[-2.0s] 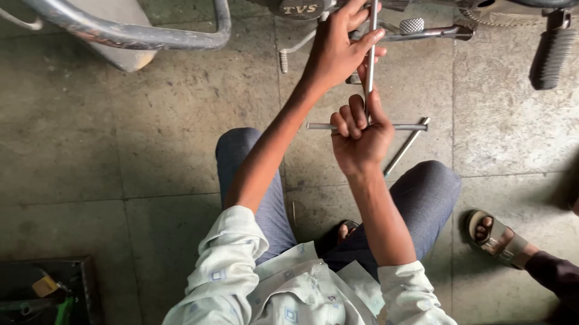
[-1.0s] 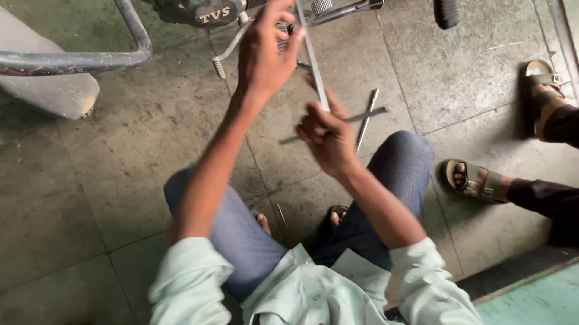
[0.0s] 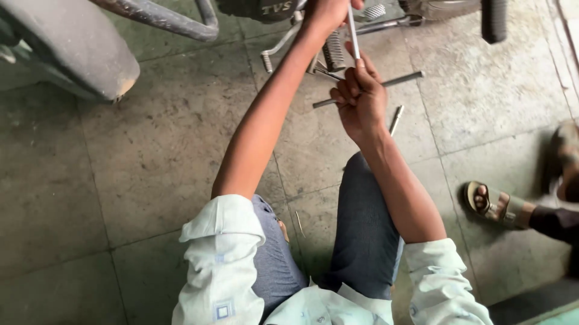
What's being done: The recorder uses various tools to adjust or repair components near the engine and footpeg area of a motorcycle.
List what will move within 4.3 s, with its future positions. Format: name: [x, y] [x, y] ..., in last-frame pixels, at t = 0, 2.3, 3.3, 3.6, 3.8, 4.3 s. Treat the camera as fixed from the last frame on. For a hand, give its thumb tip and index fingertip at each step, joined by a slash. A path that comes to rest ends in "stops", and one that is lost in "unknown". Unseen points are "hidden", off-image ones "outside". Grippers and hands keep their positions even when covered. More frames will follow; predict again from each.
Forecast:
silver T-handle socket wrench: [355, 47] [389, 158] [363, 112] [359, 105] [370, 126] [355, 102]
left hand: outside/[355, 4] [386, 146]/[409, 133] unknown
right hand: [361, 60]/[346, 43] [374, 175]/[379, 169] [363, 123]/[361, 109] [366, 111]/[351, 99] [361, 118]/[361, 103] [353, 139]/[365, 106]

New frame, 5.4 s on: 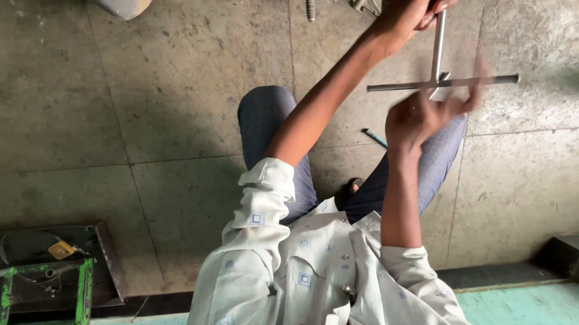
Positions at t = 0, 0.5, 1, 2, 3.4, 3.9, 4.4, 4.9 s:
silver T-handle socket wrench: [439, 41] [437, 41] [425, 39] [417, 33] outside outside outside outside
right hand: [427, 83]/[434, 74] [415, 81]/[410, 64] [426, 76]/[431, 52] [444, 90]/[480, 62] [431, 63]/[423, 61] [424, 57]/[513, 21] [479, 67]/[531, 13] [509, 67]/[477, 63]

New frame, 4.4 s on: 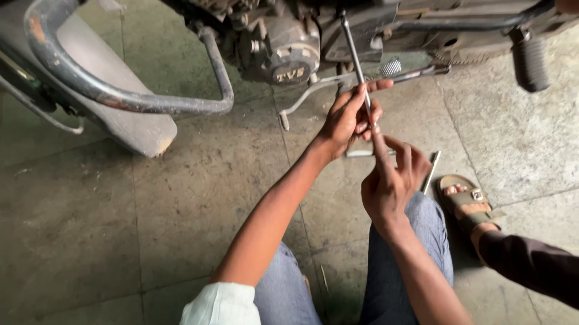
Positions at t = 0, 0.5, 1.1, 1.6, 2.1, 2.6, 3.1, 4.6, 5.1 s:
silver T-handle socket wrench: [365, 97] [372, 96] [364, 107] [365, 113] [361, 101] [363, 100] [356, 106] [382, 108] [377, 115]
left hand: [362, 84]/[390, 86] [367, 80]/[395, 80] [359, 88]/[384, 86] [363, 91]/[384, 85] [359, 76]/[384, 80] [358, 71]/[380, 84] [347, 64]/[374, 73] [368, 61]/[398, 69] [366, 65]/[396, 71]
right hand: [384, 160]/[379, 131] [408, 158]/[395, 162] [387, 154]/[390, 136] [375, 154]/[395, 126] [379, 151]/[360, 119] [380, 154]/[359, 137] [361, 159]/[368, 134] [396, 186]/[409, 148] [390, 175]/[403, 146]

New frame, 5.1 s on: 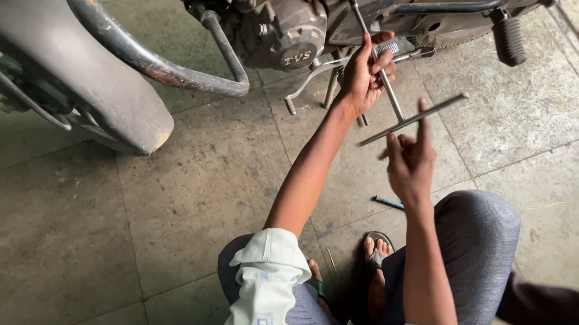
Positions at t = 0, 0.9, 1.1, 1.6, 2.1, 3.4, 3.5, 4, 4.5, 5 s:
silver T-handle socket wrench: [385, 79] [381, 78] [378, 75] [372, 79] [378, 81] [377, 78] [378, 81] [378, 78] [382, 79] [385, 81]
left hand: [370, 33]/[398, 38] [372, 39]/[401, 51] [367, 38]/[395, 49] [363, 38]/[392, 47] [369, 39]/[397, 49] [360, 33]/[398, 39] [360, 35]/[398, 40] [360, 33]/[398, 39] [360, 32]/[398, 37] [365, 31]/[399, 33]
right hand: [403, 131]/[413, 105] [407, 130]/[413, 109] [407, 135]/[419, 111] [407, 130]/[386, 137] [396, 135]/[389, 132] [391, 136]/[394, 120] [393, 137]/[398, 124] [404, 130]/[398, 123] [408, 130]/[413, 113] [412, 152]/[447, 124]

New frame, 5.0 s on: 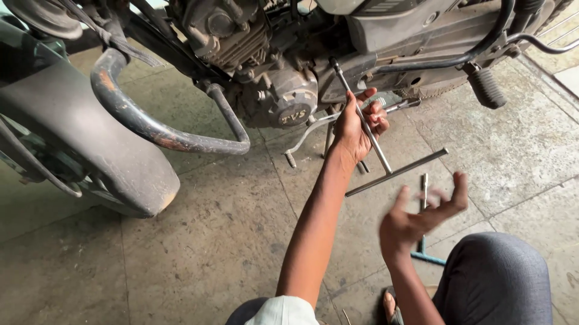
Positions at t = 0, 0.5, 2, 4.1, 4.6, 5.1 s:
silver T-handle socket wrench: [369, 132] [373, 135] [378, 135] [369, 161] [370, 165] [360, 180]
left hand: [348, 93]/[375, 94] [368, 102]/[376, 105] [379, 108]/[383, 94] [373, 135]/[387, 137] [371, 135]/[386, 137] [364, 157]/[378, 165]
right hand: [399, 191]/[423, 165] [382, 193]/[367, 173] [442, 175]/[416, 155] unknown

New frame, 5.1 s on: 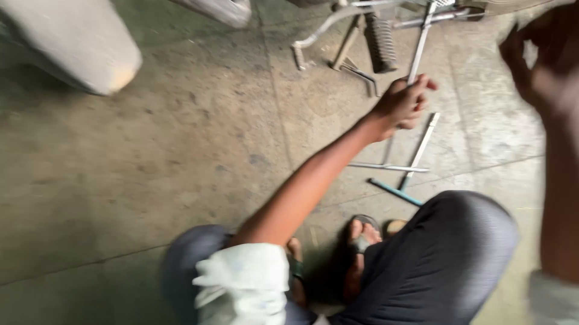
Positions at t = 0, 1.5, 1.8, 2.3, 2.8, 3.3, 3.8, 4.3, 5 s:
silver T-handle socket wrench: [404, 104] [415, 111] [414, 99] [413, 95] [417, 73] [412, 109] [389, 94] [400, 88] [393, 95]
left hand: [427, 73]/[437, 90] [407, 44]/[416, 68] [413, 44]/[409, 73] [406, 56]/[404, 70] [429, 54]/[423, 68] [411, 93]/[402, 92] [389, 78]/[385, 79] [396, 69]/[387, 59] [390, 77]/[387, 72]

